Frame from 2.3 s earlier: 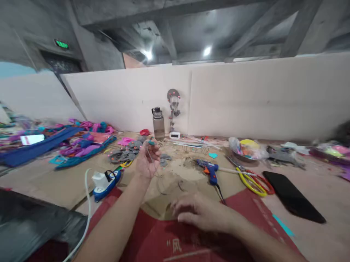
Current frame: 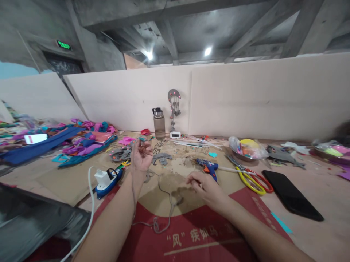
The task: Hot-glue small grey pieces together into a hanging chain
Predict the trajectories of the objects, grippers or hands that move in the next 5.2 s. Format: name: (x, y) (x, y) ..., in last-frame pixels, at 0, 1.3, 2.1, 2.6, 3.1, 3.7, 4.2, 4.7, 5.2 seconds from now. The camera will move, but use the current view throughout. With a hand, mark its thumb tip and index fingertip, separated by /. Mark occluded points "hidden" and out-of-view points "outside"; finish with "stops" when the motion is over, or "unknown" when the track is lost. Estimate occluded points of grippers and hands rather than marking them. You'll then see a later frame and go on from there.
blue hot glue gun: (209, 167) (205, 154) (196, 160) stops
small teal piece with grey yarn: (142, 140) (172, 150) (176, 156) stops
left hand: (139, 138)/(140, 142) (170, 150)/(170, 149) (176, 153)/(174, 154) stops
right hand: (193, 182)/(187, 186) (200, 165)/(201, 159) (195, 172)/(194, 168) stops

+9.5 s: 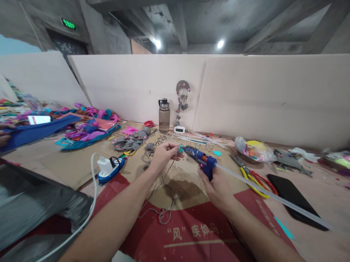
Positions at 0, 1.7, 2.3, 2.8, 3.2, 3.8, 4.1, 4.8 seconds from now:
blue hot glue gun: (204, 159) (211, 154) (210, 164) (218, 170) stops
left hand: (182, 147)/(179, 147) (178, 146)/(176, 144) (181, 149)/(181, 149) (181, 153)/(184, 153) (185, 153)/(185, 152) stops
right hand: (200, 170)/(200, 164) (207, 162)/(207, 159) (212, 162)/(216, 166) (184, 155)/(190, 153) (188, 154)/(188, 156) stops

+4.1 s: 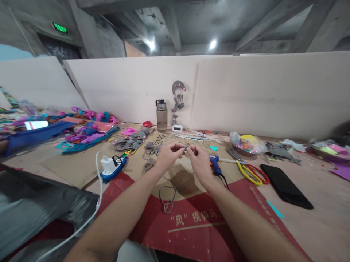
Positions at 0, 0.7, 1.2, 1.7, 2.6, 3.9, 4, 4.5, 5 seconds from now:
right hand: (188, 148)/(187, 152) (187, 149)/(186, 153) (186, 150)/(187, 153) (187, 150)/(189, 147) (186, 152)/(186, 154) (187, 152)/(187, 155) (187, 152)/(187, 155) (186, 154)/(185, 155) (185, 156)/(184, 160)

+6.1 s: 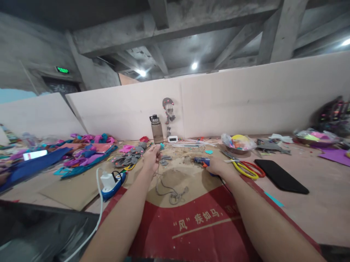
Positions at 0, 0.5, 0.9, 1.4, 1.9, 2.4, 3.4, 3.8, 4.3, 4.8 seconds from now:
blue hot glue gun: (204, 162) (194, 150) (180, 131) (190, 151) (188, 153) stops
small teal piece with grey yarn: (162, 146) (167, 149) (166, 149) (172, 151) stops
left hand: (161, 145)/(160, 147) (166, 147)/(166, 150) (166, 148)/(165, 151) (171, 149)/(170, 152) stops
right hand: (206, 167)/(208, 167) (195, 155)/(196, 156) (179, 141)/(179, 138) (187, 159)/(186, 158) (186, 161)/(185, 160) stops

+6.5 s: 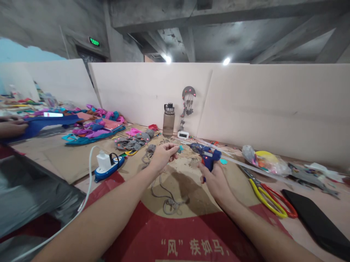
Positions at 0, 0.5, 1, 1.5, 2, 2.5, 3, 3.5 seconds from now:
blue hot glue gun: (208, 154) (208, 172) (196, 167) (196, 167) (196, 167) hidden hidden hidden
small teal piece with grey yarn: (181, 148) (186, 151) (190, 155) (192, 159) (193, 163) (193, 165) stops
left hand: (180, 147)/(178, 149) (183, 150)/(183, 150) (188, 154)/(187, 153) (192, 157)/(190, 158) (193, 161)/(190, 161) (193, 163)/(191, 164) (193, 166)/(195, 164) (192, 168)/(191, 170)
right hand: (200, 162)/(200, 162) (208, 163)/(215, 169) (192, 163)/(196, 160) (197, 157)/(196, 161) (196, 159)/(194, 161) (193, 162)/(194, 168) (195, 166)/(195, 169) (194, 167)/(192, 168)

